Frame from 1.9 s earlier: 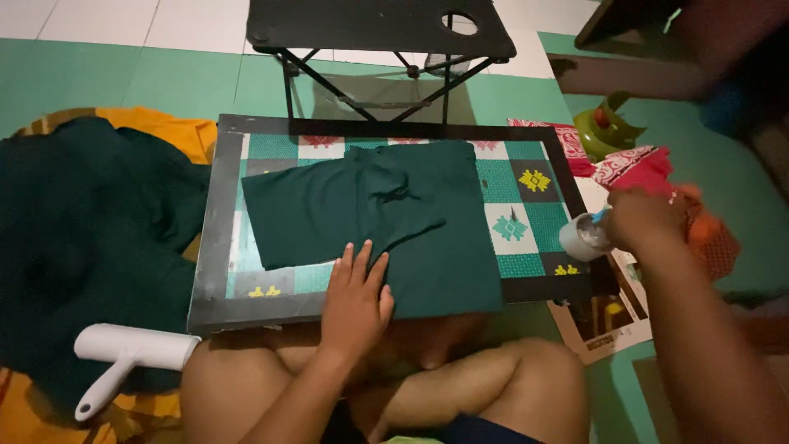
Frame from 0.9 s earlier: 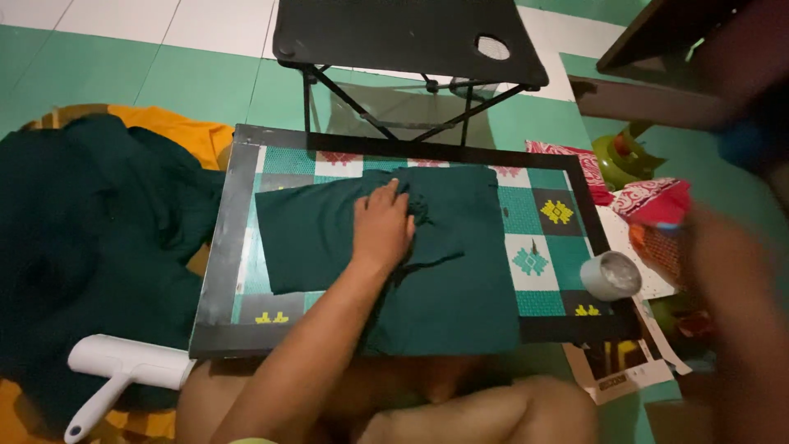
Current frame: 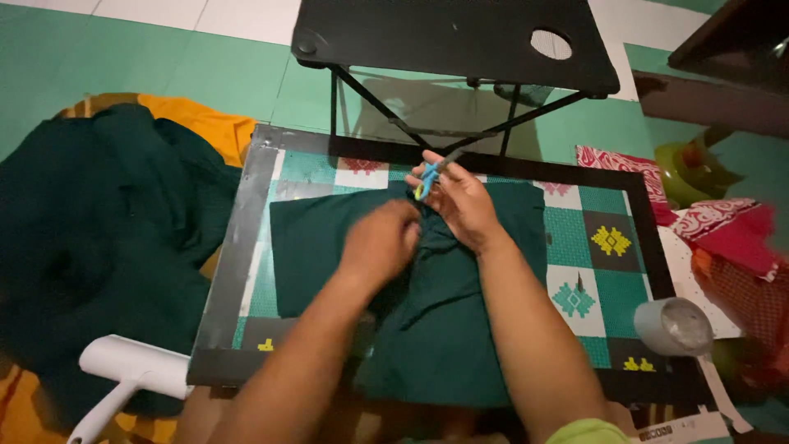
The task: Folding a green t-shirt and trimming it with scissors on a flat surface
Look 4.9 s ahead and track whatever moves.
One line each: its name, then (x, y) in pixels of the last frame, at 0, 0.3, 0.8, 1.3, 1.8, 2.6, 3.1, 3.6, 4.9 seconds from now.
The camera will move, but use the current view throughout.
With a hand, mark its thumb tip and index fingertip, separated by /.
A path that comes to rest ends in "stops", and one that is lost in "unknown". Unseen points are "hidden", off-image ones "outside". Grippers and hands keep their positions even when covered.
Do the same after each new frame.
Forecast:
blue-handled scissors: (432, 174) (429, 173) (419, 173) (411, 188) (411, 200) (411, 201) (427, 193) (407, 211) (408, 210)
left hand: (416, 230)/(419, 221) (397, 197)/(391, 185) (387, 184)/(384, 183) (384, 186)/(380, 185) (383, 186)/(380, 181) (378, 179)/(379, 175) (387, 184)/(384, 182) (382, 183)/(381, 182) (386, 191)/(386, 186)
right hand: (439, 178)/(430, 153) (421, 193)/(425, 155) (418, 190)/(420, 156) (416, 212)/(419, 183) (418, 225)/(422, 195) (420, 228)/(422, 199) (432, 219)/(435, 192) (415, 222)/(410, 222) (415, 217)/(411, 219)

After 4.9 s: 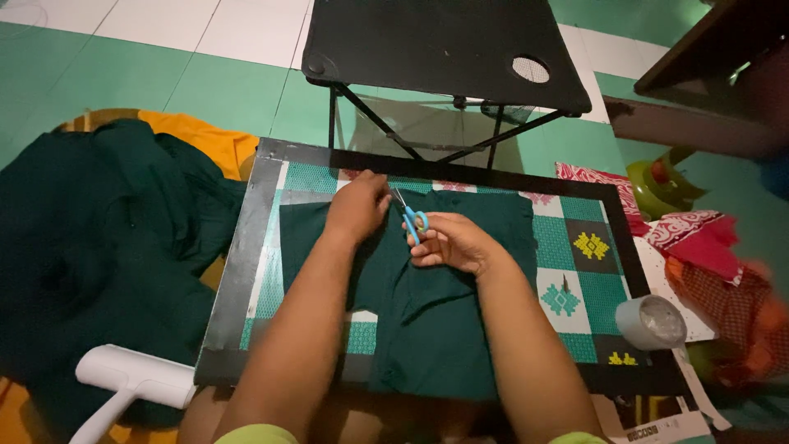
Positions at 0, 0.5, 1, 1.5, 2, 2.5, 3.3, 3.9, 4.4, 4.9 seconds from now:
dark green t-shirt: (413, 284) (414, 284) (413, 285) (414, 284) (413, 284) (414, 284) (419, 281) (419, 281) (419, 281) (431, 275)
blue-handled scissors: (408, 215) (407, 215) (406, 215) (405, 214) (403, 213) (410, 208) (409, 209) (410, 206) (670, 280) hidden
left hand: (386, 198)/(386, 194) (384, 191)/(384, 190) (388, 193)/(389, 192) (388, 195)/(389, 194) (390, 192)/(389, 193) (392, 198)/(385, 190) (378, 185)/(378, 181) (372, 187)/(372, 185) (371, 181)/(369, 176) (465, 276)/(458, 241)
right hand: (415, 221)/(410, 224) (413, 220)/(409, 225) (412, 220)/(407, 225) (409, 225)/(404, 227) (409, 222)/(404, 226) (416, 215)/(407, 219) (415, 217)/(407, 220) (411, 219)/(406, 214) (667, 298)/(690, 287) (626, 292)/(630, 286)

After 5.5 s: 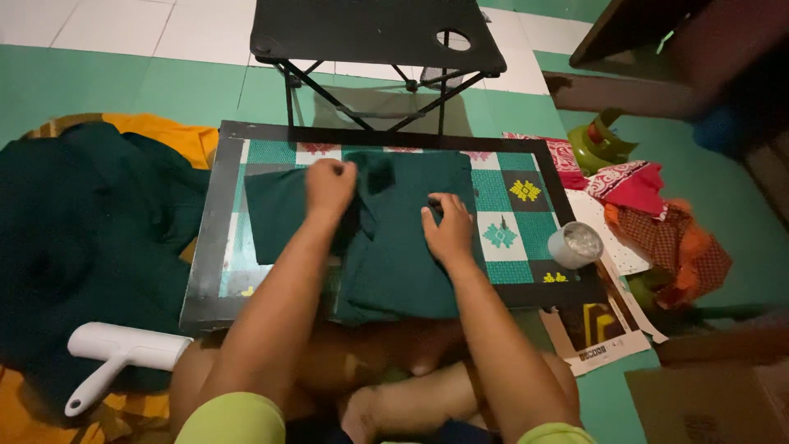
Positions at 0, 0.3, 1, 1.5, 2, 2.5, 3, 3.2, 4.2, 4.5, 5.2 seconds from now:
blue-handled scissors: hidden hidden hidden hidden hidden hidden hidden hidden (541, 238) (541, 238) (581, 225)
flat printed cardboard package: (595, 327) (595, 327) (595, 327) (595, 327) (595, 327) (595, 327) (595, 327) (595, 327) (606, 301) (600, 307) (611, 312)
left hand: (354, 166)/(352, 171) (360, 151)/(331, 156) (290, 179)/(288, 180) (307, 174)/(273, 174) (280, 180)/(261, 173) (305, 228)/(291, 209) (432, 303)/(452, 274) (427, 303)/(449, 272) (398, 297)/(430, 267) (404, 300)/(443, 272) (405, 298)/(447, 267)
right hand: (424, 211)/(429, 199) (422, 211)/(427, 201) (419, 214)/(426, 198) (416, 215)/(425, 193) (415, 215)/(425, 192) (433, 250)/(443, 218) (504, 309)/(503, 286) (609, 289)/(612, 281) (551, 267)/(551, 248) (538, 250)/(533, 247) (548, 254)/(536, 265)

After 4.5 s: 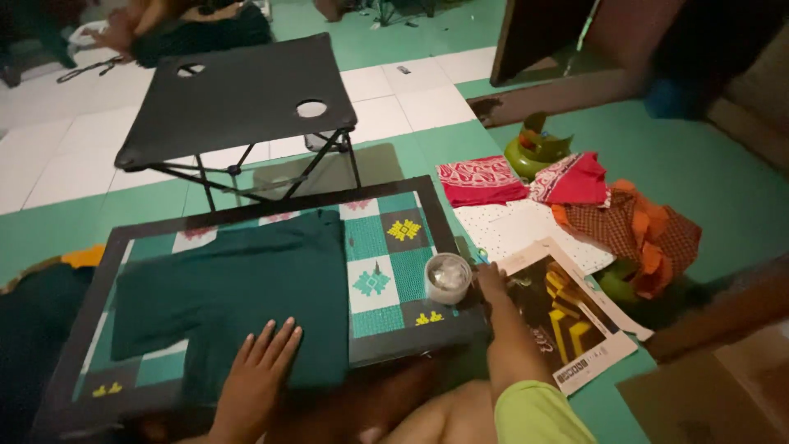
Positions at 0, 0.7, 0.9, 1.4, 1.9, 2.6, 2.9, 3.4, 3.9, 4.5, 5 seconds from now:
dark green t-shirt: (247, 302) (247, 302) (247, 302) (247, 302) (247, 302) (247, 302) (247, 302) (247, 302) (239, 311) (222, 312) (222, 312)
blue-handled scissors: (478, 258) (493, 237) (498, 229) (456, 223) (448, 232) stops
low black-framed table with checkered top: (277, 294) (277, 294) (277, 294) (277, 294) (277, 294) (295, 279) (292, 278) (268, 287) stops
left hand: (274, 370)/(301, 331) (272, 368)/(300, 326) (279, 366)/(302, 327) (300, 361)/(316, 324) (301, 362)/(315, 325) (106, 379)/(63, 369) (94, 377)/(85, 392) (196, 384)/(183, 376) (204, 414)/(200, 421) (265, 360)/(250, 326) (240, 364)/(244, 349)
right hand: (477, 271)/(475, 269) (483, 274)/(478, 287) (496, 241)/(493, 246) (445, 241)/(452, 241) (453, 231)/(462, 230) (480, 275)/(489, 282) (489, 274)/(500, 278) (323, 297)/(322, 292) (244, 332)/(260, 295) (221, 282)/(222, 255) (226, 261)/(224, 236)

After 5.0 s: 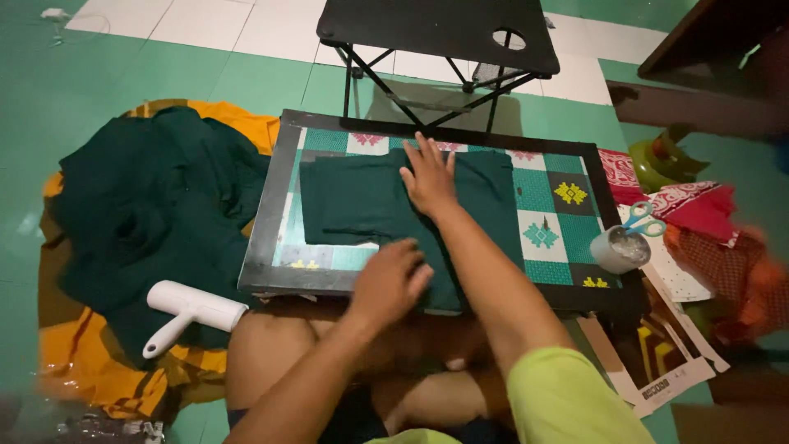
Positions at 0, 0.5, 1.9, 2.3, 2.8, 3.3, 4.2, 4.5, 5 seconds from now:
left hand: (430, 270)/(423, 257) (328, 166)/(315, 165) (293, 158)/(287, 155) (298, 166)/(290, 164) (288, 167)/(281, 163) (317, 207)/(282, 190) (401, 270)/(381, 270) (376, 274)/(366, 280) (380, 307)/(396, 285)
right hand: (403, 170)/(406, 145) (349, 227)/(354, 214) (321, 233)/(325, 233) (316, 243)/(318, 237) (322, 247)/(315, 238) (427, 253)/(431, 229) (433, 261)/(434, 231) (432, 261)/(434, 232) (477, 313)/(459, 267)

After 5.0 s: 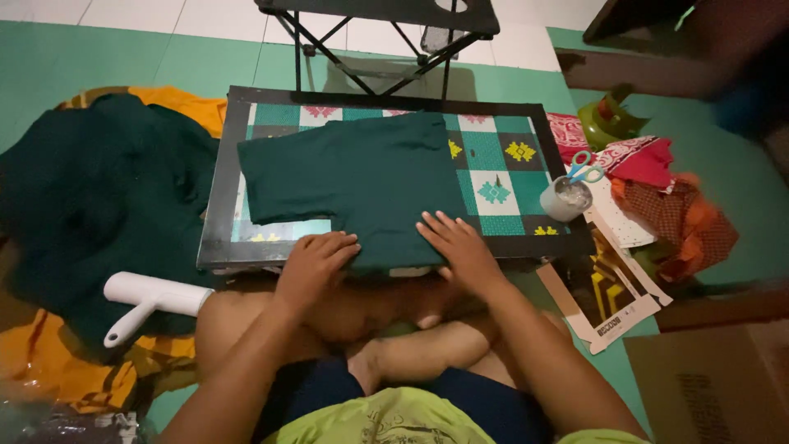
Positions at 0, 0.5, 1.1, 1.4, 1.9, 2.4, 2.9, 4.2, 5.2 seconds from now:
dark green t-shirt: (367, 183) (364, 182) (361, 189) (362, 186) (313, 184) (386, 187) (395, 190) (383, 190) (393, 189)
left hand: (344, 273)/(358, 250) (363, 246)/(367, 214) (332, 210)/(333, 197) (264, 195)/(275, 187) (151, 82)/(147, 64) (365, 45)/(372, 51) (376, 78)/(379, 75) (318, 119)/(321, 120) (387, 261)/(415, 232)
right hand: (438, 271)/(418, 228) (379, 248)/(364, 219) (388, 233)/(381, 243) (397, 236)/(377, 217) (403, 189)/(393, 192) (460, 178)/(451, 183) (469, 170)/(474, 175) (392, 175)/(386, 153) (474, 193)/(475, 186)

